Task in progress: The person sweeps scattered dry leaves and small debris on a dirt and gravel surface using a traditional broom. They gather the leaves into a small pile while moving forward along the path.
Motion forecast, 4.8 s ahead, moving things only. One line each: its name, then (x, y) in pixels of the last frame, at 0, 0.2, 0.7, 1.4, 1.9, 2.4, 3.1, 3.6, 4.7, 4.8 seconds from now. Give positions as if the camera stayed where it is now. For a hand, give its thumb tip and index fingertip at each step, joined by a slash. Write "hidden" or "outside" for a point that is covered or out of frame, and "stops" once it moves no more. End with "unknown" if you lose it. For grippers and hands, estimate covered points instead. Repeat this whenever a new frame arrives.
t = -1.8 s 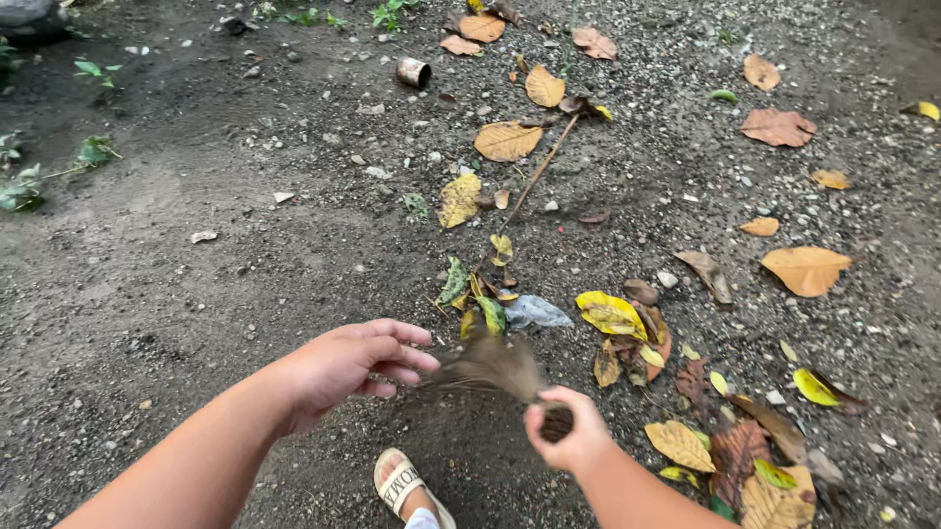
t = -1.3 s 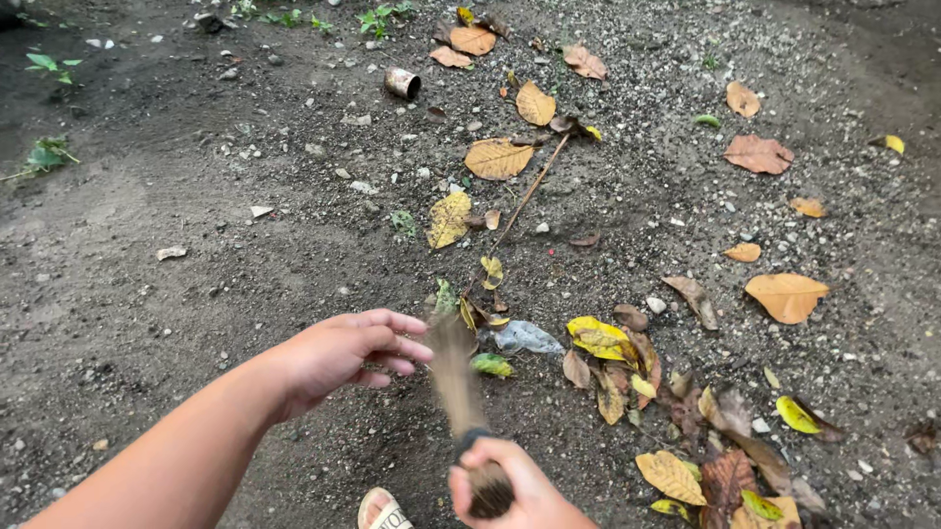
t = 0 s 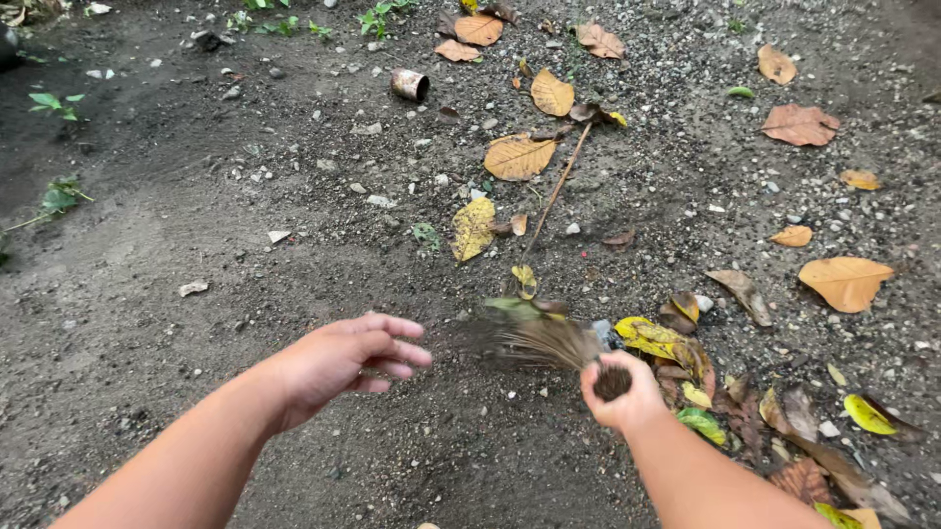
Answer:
stick hand broom: (566, 347) (643, 367) (543, 429) (461, 369) (614, 365) (526, 338) (468, 358) (578, 328) (499, 301) (477, 315)
crumpled clear plastic wrapper: (603, 334) (623, 339) (693, 359) stops
left hand: (397, 331)/(418, 334) (409, 334)/(433, 337) (443, 317)/(463, 321) (440, 314)/(461, 315) (437, 300)/(456, 305) (480, 290)/(499, 292) (457, 284)/(476, 286) (439, 281)/(455, 286) (447, 252)/(465, 256) (443, 250)/(466, 249)
right hand: (604, 353)/(602, 359) (576, 389)/(582, 397) (597, 438)/(592, 453) (484, 370)/(483, 385) (562, 386)/(566, 395) (554, 345)/(555, 359) (491, 364)/(491, 381) (536, 363)/(543, 367) (508, 334)/(510, 343) (497, 329)/(501, 339)

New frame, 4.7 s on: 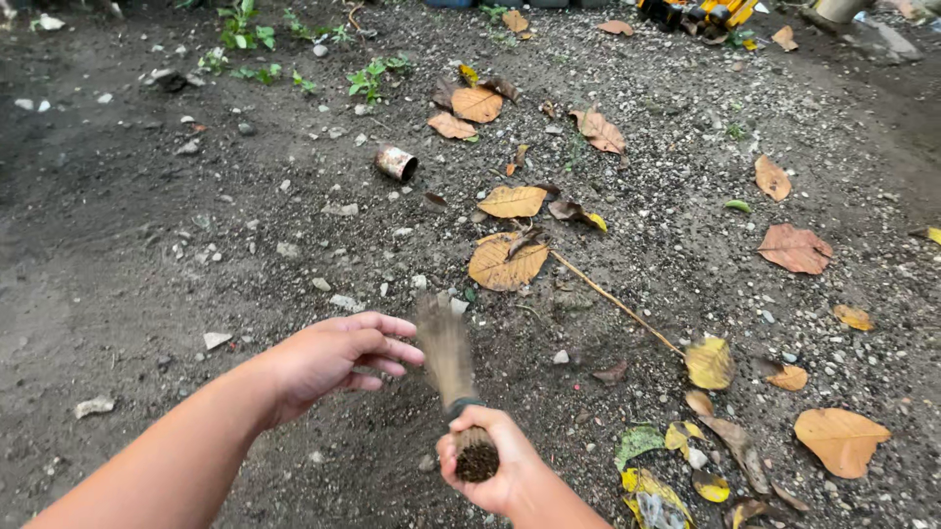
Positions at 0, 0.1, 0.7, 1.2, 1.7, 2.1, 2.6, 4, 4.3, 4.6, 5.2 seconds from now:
stick hand broom: (453, 379) (426, 392) (462, 363) (517, 355) (437, 357) (588, 342) (496, 310) (609, 307) (461, 290) (551, 311) (444, 281)
large ribbed orange leaf: (507, 262) (507, 262) (507, 262) (507, 262) (507, 262) (578, 266) (686, 226) stops
dark-stained orange leaf: hidden hidden hidden hidden hidden (522, 271) (567, 258) (633, 262) (611, 217) stops
left hand: (391, 332)/(414, 333) (387, 330)/(417, 327) (373, 326)/(396, 327) (372, 323)/(393, 326) (412, 285)/(433, 289) (451, 278)/(468, 286) (482, 270)/(495, 273) (452, 216)/(466, 225) (440, 203)/(459, 214) stops
right hand: (457, 420)/(459, 429) (446, 411)/(450, 423) (452, 413)/(454, 417) (558, 370)/(554, 378) (452, 390)/(454, 402) (606, 351)/(607, 359) (513, 329)/(513, 340) (563, 333)/(566, 340) (477, 304)/(476, 319) (595, 327)/(594, 338) (458, 290)/(458, 304)

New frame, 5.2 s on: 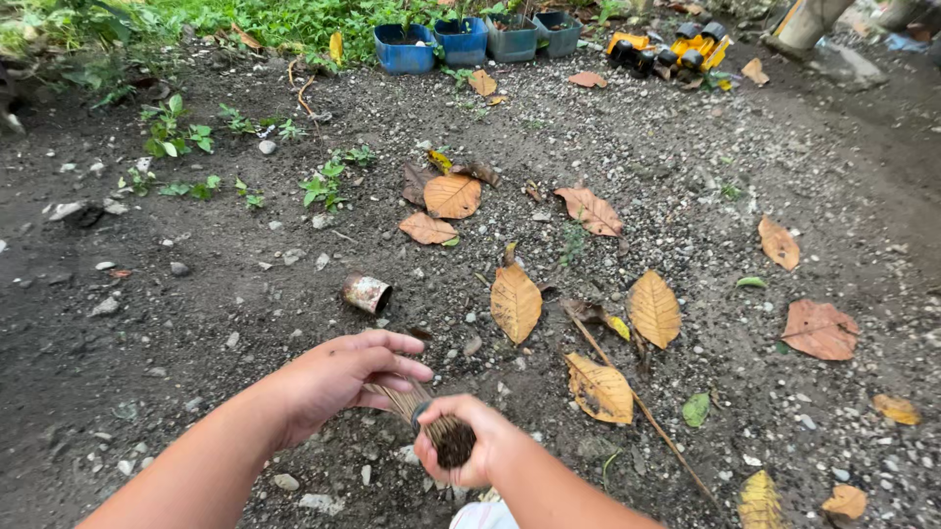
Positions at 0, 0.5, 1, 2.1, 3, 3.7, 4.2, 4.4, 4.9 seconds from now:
stick hand broom: (415, 404) (612, 384) (458, 359) (608, 344) (649, 348) (536, 304) (526, 321) (451, 324) (574, 291)
pointed orange leaf: (515, 303) (567, 324) (762, 262) stops
round orange leaf: (451, 195) (451, 195) (451, 195) (451, 195) (451, 195) (451, 195) (451, 195) (451, 195) (526, 237)
small pinkish-brown leaf: (426, 229) (426, 229) (426, 229) (426, 229) (426, 229) (426, 229) (426, 229) (426, 229) (563, 249)
large reddish-tan leaf: (590, 210) (590, 210) (590, 210) (590, 210) (590, 210) (590, 210) (590, 210) (590, 210) (630, 250)
left hand: (398, 350)/(420, 350) (406, 339)/(426, 346) (443, 290)/(465, 291) (434, 277)/(450, 287) (465, 253)/(478, 261) (483, 245)/(502, 251) (448, 250)/(465, 259) (441, 255)/(461, 260) (388, 248)/(406, 252)
right hand: (431, 414)/(433, 429) (551, 405)/(550, 413) (485, 363)/(486, 378) (572, 348)/(574, 357) (614, 357)/(619, 365) (573, 305)/(569, 316) (522, 360)/(520, 370) (459, 334)/(461, 348) (521, 315)/(523, 322)

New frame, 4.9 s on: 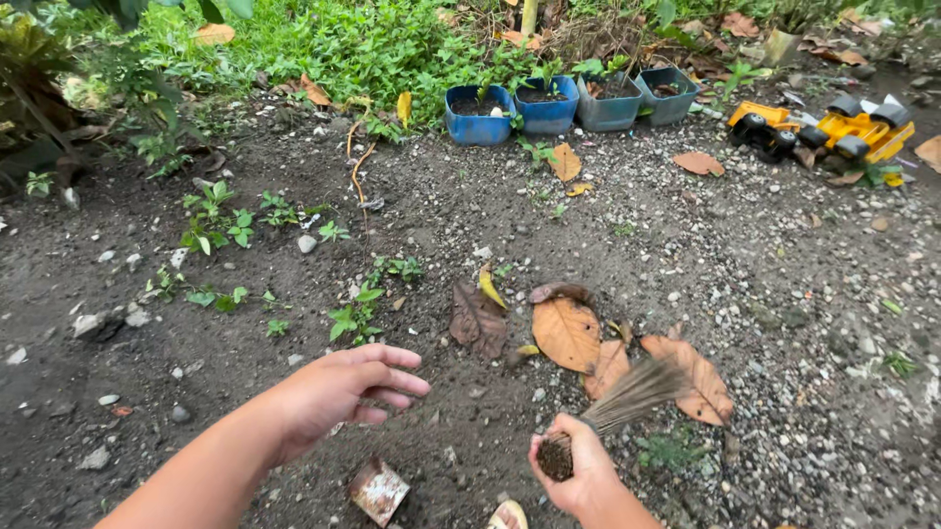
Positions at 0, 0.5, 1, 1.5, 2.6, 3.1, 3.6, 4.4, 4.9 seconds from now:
stick hand broom: (617, 406) (426, 386) (536, 359) (582, 392) (683, 416) (565, 327) (629, 350) (657, 399) (555, 324)
round orange leaf: (566, 334) (600, 312) (600, 312) (600, 312) (712, 369) (726, 382) (726, 382) hidden hidden
small pinkish-brown leaf: (606, 367) (666, 347) (666, 347) (666, 347) (666, 347) (666, 347) (666, 347) hidden hidden
broad dark brown leaf: (476, 319) (476, 319) (523, 295) (544, 301) (697, 435) (683, 402) (683, 402) hidden hidden
large reddish-tan leaf: (691, 379) (765, 278) stops
left hand: (393, 364)/(417, 363) (377, 360)/(406, 352) (429, 318)/(449, 321) (462, 313)/(479, 321) (508, 257)/(520, 269) (508, 241)/(524, 254) (511, 234)/(526, 247) (504, 216)/(520, 228) (521, 217)/(537, 228)
right hand: (551, 424)/(552, 433) (434, 394)/(438, 402) (505, 380)/(503, 390) (599, 379)/(595, 386) (629, 396)/(629, 401) (586, 340)/(584, 353) (601, 354)/(598, 363) (591, 370)/(594, 380) (586, 388)/(587, 359)

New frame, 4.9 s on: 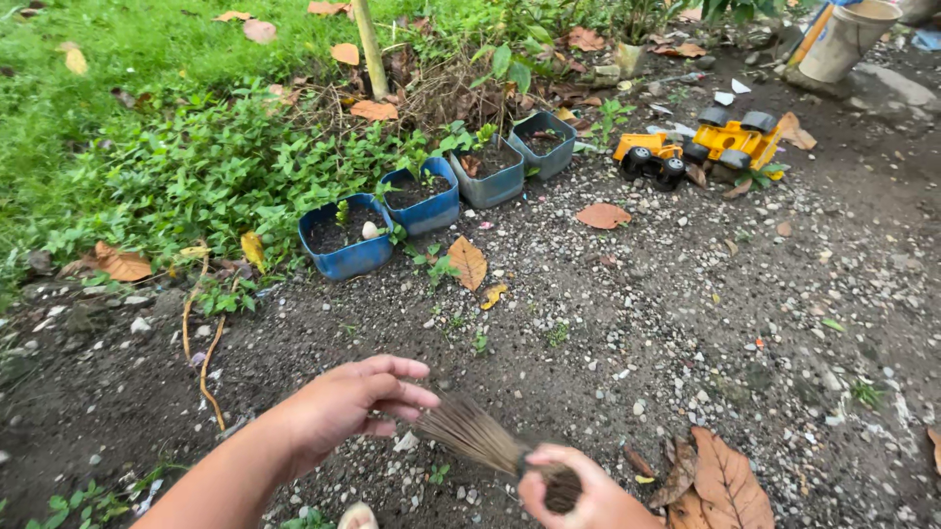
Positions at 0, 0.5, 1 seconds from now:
stick hand broom: (488, 438) (529, 444) (417, 429)
left hand: (401, 377)/(426, 373) (385, 330)/(411, 335) (326, 287)/(356, 292)
right hand: (546, 506)/(535, 466) (504, 493)/(508, 480) (446, 448)/(458, 435)

